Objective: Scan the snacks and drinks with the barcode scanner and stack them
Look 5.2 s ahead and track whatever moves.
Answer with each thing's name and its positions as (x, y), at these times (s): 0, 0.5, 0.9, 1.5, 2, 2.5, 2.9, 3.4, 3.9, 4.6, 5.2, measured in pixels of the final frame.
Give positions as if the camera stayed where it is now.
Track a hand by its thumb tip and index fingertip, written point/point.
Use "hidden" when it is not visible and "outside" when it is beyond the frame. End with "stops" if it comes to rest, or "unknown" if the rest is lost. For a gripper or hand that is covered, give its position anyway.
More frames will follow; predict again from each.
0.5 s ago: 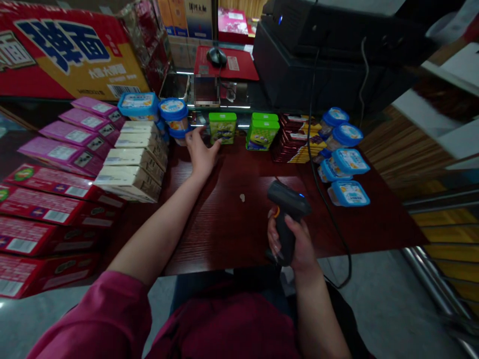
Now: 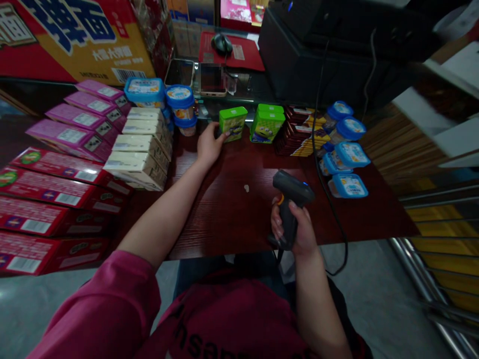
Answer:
green snack box: (233, 124) (243, 147) (228, 150) (235, 144) (240, 154) (239, 152) (253, 147) (265, 135) stops
left hand: (227, 134)/(223, 127) (235, 150)/(238, 154) (224, 136)/(238, 151) (221, 130)/(243, 142) (230, 145)/(240, 149) (230, 143)/(237, 148) (253, 152)/(245, 142) (256, 145)/(254, 125) (252, 137)/(241, 124) (203, 129)/(173, 110) (201, 117)/(179, 104)

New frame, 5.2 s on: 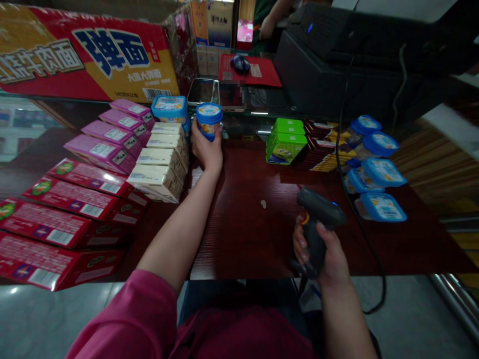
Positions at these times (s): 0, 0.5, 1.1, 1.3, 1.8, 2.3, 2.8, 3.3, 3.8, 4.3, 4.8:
black handheld barcode scanner: (319, 218) (319, 219) (317, 225) (316, 227) (313, 226) (312, 225) (314, 225) (339, 237) (430, 290) (457, 302) (421, 275)
snack cup with round blue lid: (209, 120) (220, 127) (260, 186) (258, 187) (259, 185) (259, 184) (260, 186) (285, 189) (427, 209) (408, 200) (406, 199)
left hand: (219, 130)/(199, 119) (232, 139)/(210, 121) (260, 181)/(260, 174) (259, 177)/(260, 177) (257, 175)/(266, 181) (257, 178)/(260, 178) (259, 179)/(260, 180) (295, 205)/(278, 171) (421, 228)/(447, 200) (401, 212)/(420, 194) (384, 202)/(396, 178)
right hand: (315, 221)/(301, 222) (316, 222)/(299, 222) (315, 233)/(297, 231) (316, 236)/(298, 235) (312, 233)/(296, 236) (313, 233)/(294, 234) (316, 233)/(296, 235) (342, 243)/(317, 241) (431, 296)/(392, 280) (455, 306)/(415, 287) (422, 282)/(381, 268)

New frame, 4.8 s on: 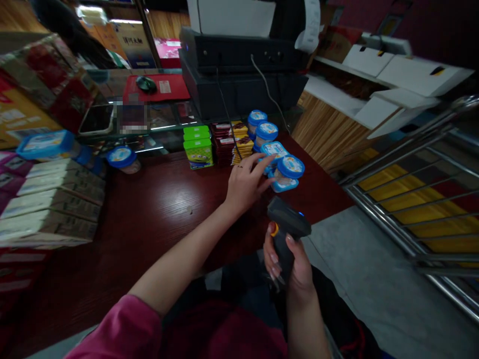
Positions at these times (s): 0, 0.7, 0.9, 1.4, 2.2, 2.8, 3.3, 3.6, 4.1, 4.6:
black handheld barcode scanner: (287, 227) (195, 215) (199, 215) (200, 217) (200, 218) (201, 219) (279, 228) (334, 240) (332, 238) (294, 231)
snack cup with round blue lid: (123, 160) (123, 162) (132, 158) (159, 188) (167, 197) (168, 196) (234, 191) (293, 196) stops
left hand: (272, 178)/(272, 157) (144, 167)/(102, 155) (140, 157)/(112, 154) (142, 181)/(158, 177) (147, 181)/(172, 186) (149, 180)/(172, 184) (239, 203)/(235, 177) (299, 214)/(293, 185) (297, 213)/(300, 196) (258, 203)/(267, 188)
right hand: (284, 233)/(268, 233) (190, 220)/(189, 226) (193, 221)/(191, 225) (195, 223)/(194, 227) (194, 227)/(194, 232) (194, 227)/(193, 231) (274, 232)/(263, 230) (327, 242)/(313, 239) (324, 240)/(309, 236) (283, 233)/(273, 230)

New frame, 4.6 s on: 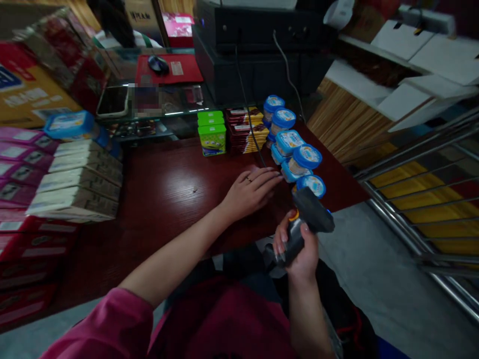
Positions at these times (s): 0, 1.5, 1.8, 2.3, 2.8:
black handheld barcode scanner: (309, 218) (213, 208) (213, 207) (209, 207) (228, 208)
cream drink carton: (73, 203) (148, 197) (179, 171) (183, 174) (182, 179)
left hand: (271, 191)/(281, 176) (141, 211)/(114, 192) (163, 173)/(154, 158) (166, 177)/(155, 158) (172, 183)/(160, 165)
right hand: (298, 220)/(287, 217) (206, 217)/(205, 218) (206, 214)/(206, 218) (203, 212)/(205, 219) (223, 215)/(218, 216)

